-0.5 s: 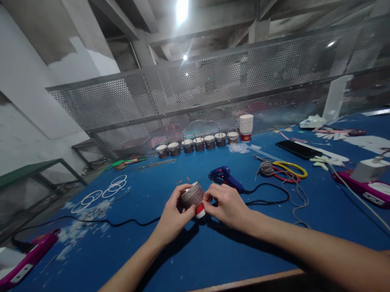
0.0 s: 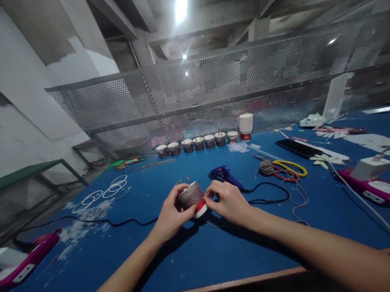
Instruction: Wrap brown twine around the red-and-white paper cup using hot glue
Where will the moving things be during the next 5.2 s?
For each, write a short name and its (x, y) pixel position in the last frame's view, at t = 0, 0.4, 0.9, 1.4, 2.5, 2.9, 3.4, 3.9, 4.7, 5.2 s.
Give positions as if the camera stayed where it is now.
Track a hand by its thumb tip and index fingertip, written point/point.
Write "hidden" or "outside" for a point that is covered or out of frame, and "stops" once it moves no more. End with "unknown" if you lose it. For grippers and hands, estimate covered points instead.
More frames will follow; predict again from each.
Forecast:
left hand: (194, 206)/(191, 191) (194, 204)/(190, 198) (196, 206)/(192, 202) (195, 206)/(192, 201) (188, 201)/(186, 201) (182, 194)/(187, 195) (192, 199)/(189, 187) (194, 202)/(192, 189) (194, 205)/(195, 191) (186, 199)/(186, 193)
right hand: (206, 197)/(207, 201) (206, 198)/(205, 200) (206, 201)/(207, 206) (206, 199)/(209, 204) (206, 198)/(207, 204) (199, 211)/(197, 195) (200, 206)/(201, 193) (202, 200)/(205, 205) (203, 199)/(206, 205) (201, 204)/(198, 193)

